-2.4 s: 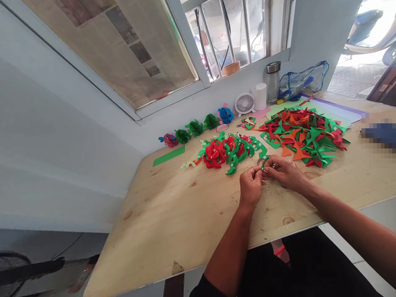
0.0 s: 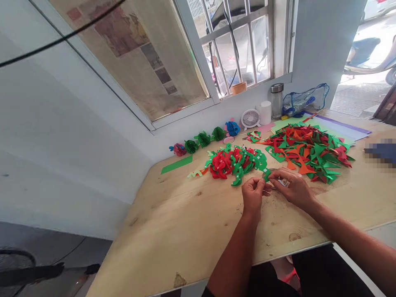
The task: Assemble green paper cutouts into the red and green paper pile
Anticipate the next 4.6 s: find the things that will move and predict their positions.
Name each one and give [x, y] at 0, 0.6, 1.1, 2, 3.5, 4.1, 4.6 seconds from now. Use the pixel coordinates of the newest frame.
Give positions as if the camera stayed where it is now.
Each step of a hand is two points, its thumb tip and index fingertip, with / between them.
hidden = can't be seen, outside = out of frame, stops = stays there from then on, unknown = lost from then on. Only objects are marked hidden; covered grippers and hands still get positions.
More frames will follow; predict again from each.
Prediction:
green paper cutout: [267, 174] [267, 174] [262, 178] [252, 175] [246, 181] [264, 183] [262, 183]
left hand: [266, 177]/[266, 184] [267, 179]/[267, 176] [257, 173]/[257, 172] [266, 177]/[261, 173] [258, 182]/[260, 172] [269, 183]/[271, 185] [261, 186]/[264, 179]
right hand: [272, 180]/[270, 182] [273, 179]/[271, 182] [270, 183]/[268, 185] [269, 182]/[274, 188] [265, 187]/[270, 190] [279, 170]/[280, 175] [277, 190]/[279, 181]

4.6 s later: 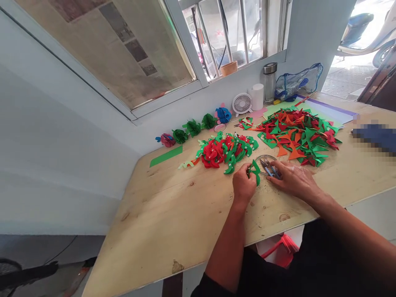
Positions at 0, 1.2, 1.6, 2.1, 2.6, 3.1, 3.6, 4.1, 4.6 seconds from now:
green paper cutout: [255, 172] [256, 182] stops
thin tape roll: [266, 163] [273, 158] [275, 159] [272, 159] stops
blue thread snips: [272, 170] [312, 157] [310, 151] [306, 151] [304, 149] [289, 157] stops
left hand: [253, 173]/[257, 166] [273, 172]/[276, 170] [276, 172]/[280, 172] [274, 171]/[281, 160] [268, 167]/[275, 159] [265, 162]/[270, 156] stops
right hand: [269, 176]/[270, 167] [299, 154]/[299, 152] [296, 154]/[295, 153] [292, 157]/[294, 155] [300, 153]/[295, 159] [289, 159]/[284, 169] [289, 159]/[283, 168] [287, 160]/[283, 168] [288, 159]/[280, 164]

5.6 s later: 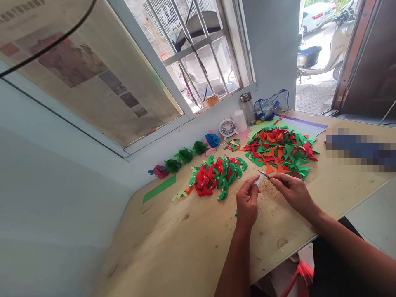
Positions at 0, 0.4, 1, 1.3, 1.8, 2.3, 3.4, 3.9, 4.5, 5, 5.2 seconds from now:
thin tape roll: [258, 180] [254, 179] [261, 189] [261, 189] [260, 189] [259, 189] [256, 193] stops
blue thread snips: [269, 177] [275, 178] [267, 181] [266, 182] [266, 184] [269, 185] [270, 177] [276, 187] [286, 189] [296, 191] [296, 191]
left hand: [256, 186]/[260, 177] [261, 186]/[263, 175] [257, 181]/[255, 176] [256, 181]/[255, 180] [252, 182]/[254, 183] [253, 181]/[249, 178] [243, 179]/[248, 183] [222, 180]/[233, 181] [231, 187]/[237, 191] [241, 205]/[241, 210] [243, 206]/[243, 209]
right hand: [270, 181]/[267, 182] [270, 181]/[269, 177] [269, 183]/[265, 186] [266, 186]/[262, 187] [266, 187]/[262, 189] [269, 182]/[266, 193] [270, 179]/[269, 186] [272, 191]/[275, 186] [257, 188]/[256, 189] [248, 199]/[243, 198] [249, 205]/[241, 205]

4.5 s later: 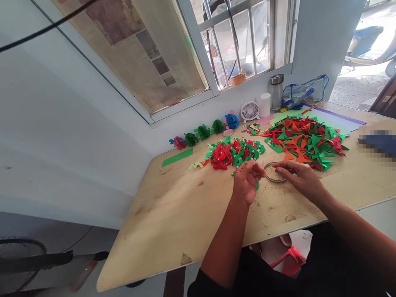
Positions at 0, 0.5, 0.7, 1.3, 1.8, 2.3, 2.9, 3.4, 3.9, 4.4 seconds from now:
green paper cutout: [257, 185] [257, 185] [257, 185] [257, 185] [256, 177] [262, 173] [259, 177] [251, 162] [248, 170] [249, 172]
blue thread snips: [300, 179] [309, 183] stops
left hand: [253, 161]/[256, 166] [261, 177]/[259, 182] [262, 179]/[261, 182] [259, 180]/[263, 183] [266, 193]/[264, 185] [269, 199]/[261, 177] [265, 189]/[263, 179] [259, 180]/[259, 167] [247, 168]/[248, 162] [248, 172]/[249, 163]
right hand: [277, 168]/[273, 169] [268, 174]/[262, 173] [269, 178]/[261, 178] [271, 179]/[269, 182] [279, 179]/[277, 177] [268, 170]/[270, 159] [260, 170]/[262, 156] [253, 161]/[254, 149] [250, 162]/[251, 152] [251, 163]/[251, 154]

